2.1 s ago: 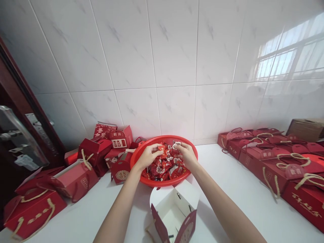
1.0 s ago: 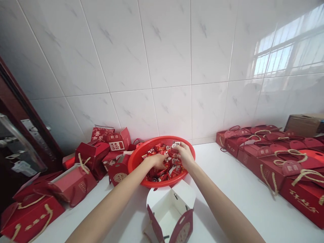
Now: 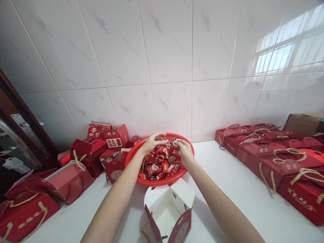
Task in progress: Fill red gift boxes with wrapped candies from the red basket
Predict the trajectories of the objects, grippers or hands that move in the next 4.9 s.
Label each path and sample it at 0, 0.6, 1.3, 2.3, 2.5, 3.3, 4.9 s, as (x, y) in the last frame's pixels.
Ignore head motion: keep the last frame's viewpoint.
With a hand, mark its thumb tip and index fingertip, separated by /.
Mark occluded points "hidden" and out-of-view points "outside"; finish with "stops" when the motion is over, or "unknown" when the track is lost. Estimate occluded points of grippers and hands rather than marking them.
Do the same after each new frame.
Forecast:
left hand: (167, 143)/(166, 137) (165, 146)/(165, 145) unknown

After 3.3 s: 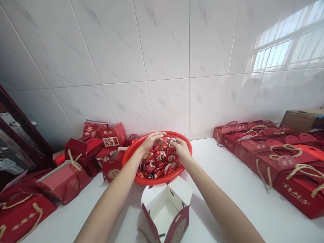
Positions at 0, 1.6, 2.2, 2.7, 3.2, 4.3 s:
left hand: (164, 137)/(166, 138) (157, 137)/(154, 139) (157, 138)/(153, 140) (158, 140)/(154, 140) (156, 137)/(156, 137) (161, 163)/(171, 155)

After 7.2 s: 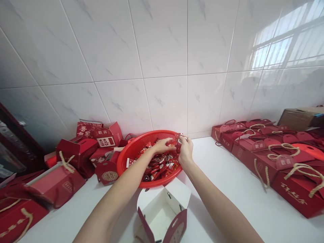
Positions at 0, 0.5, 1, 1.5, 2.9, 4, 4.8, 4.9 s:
left hand: (174, 148)/(173, 142) (161, 145)/(164, 144) (166, 158)/(170, 150) (163, 147)/(167, 145) (165, 160)/(167, 160) (167, 154)/(171, 154) (167, 148)/(165, 148) (169, 147)/(166, 147)

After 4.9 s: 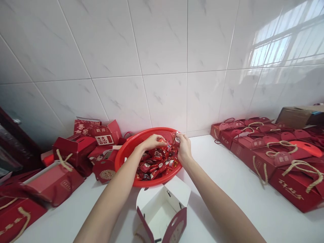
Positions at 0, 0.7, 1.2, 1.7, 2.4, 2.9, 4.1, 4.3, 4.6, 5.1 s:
handful of wrapped candies: (177, 140) (177, 140) (176, 138) (178, 141) (168, 148) (161, 148) (171, 144) stops
left hand: (168, 145)/(166, 144) (162, 153)/(167, 150) (162, 136)/(164, 133) (148, 146)/(153, 142) (154, 146)/(155, 140) (146, 147)/(149, 142) unknown
right hand: (176, 135)/(178, 136) (176, 135)/(177, 136) (174, 135)/(176, 136) (176, 135)/(177, 134) (163, 148)/(165, 149) (157, 146)/(159, 147) (170, 138)/(172, 141) (171, 137)/(173, 141) (171, 137)/(173, 141) (169, 137)/(171, 139)

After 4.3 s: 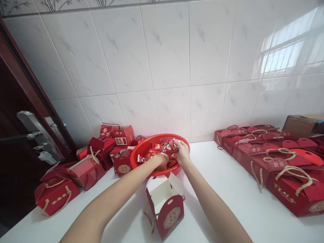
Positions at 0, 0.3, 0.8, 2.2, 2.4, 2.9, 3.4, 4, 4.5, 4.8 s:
red gift box with gold emblem and rope handles: (165, 205) (165, 205) (165, 205) (165, 205) (167, 210) (167, 209) (181, 214) (181, 194) (181, 202) (183, 203)
handful of wrapped candies: (175, 146) (175, 146) (175, 147) (162, 181) (162, 196) (161, 205) (161, 205) hidden hidden hidden
left hand: (165, 172)/(164, 170) (163, 168)/(165, 169) (160, 152)/(158, 151) (148, 195)/(155, 187) (148, 197)/(156, 185) (147, 200)/(158, 183) (171, 199)/(178, 183) (186, 175)/(185, 181) (175, 180)/(179, 173) (172, 200)/(179, 191)
right hand: (174, 140)/(176, 143) (174, 140)/(176, 143) (173, 140)/(174, 142) (160, 180)/(161, 190) (162, 185)/(162, 196) (168, 179)/(163, 180) (188, 213)/(185, 179) (193, 200)/(190, 193) (190, 208)/(185, 199) (190, 204)/(187, 192)

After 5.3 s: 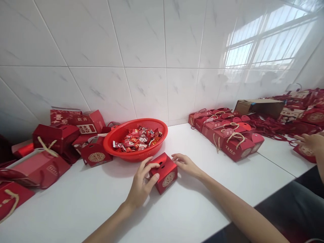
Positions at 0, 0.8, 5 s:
dark red gift box with rope handles: (56, 142) (56, 142) (141, 189)
left hand: (157, 171)/(160, 167) (161, 141)/(164, 133) (122, 168)/(134, 161)
right hand: (173, 162)/(172, 162) (165, 150)/(167, 149) unknown

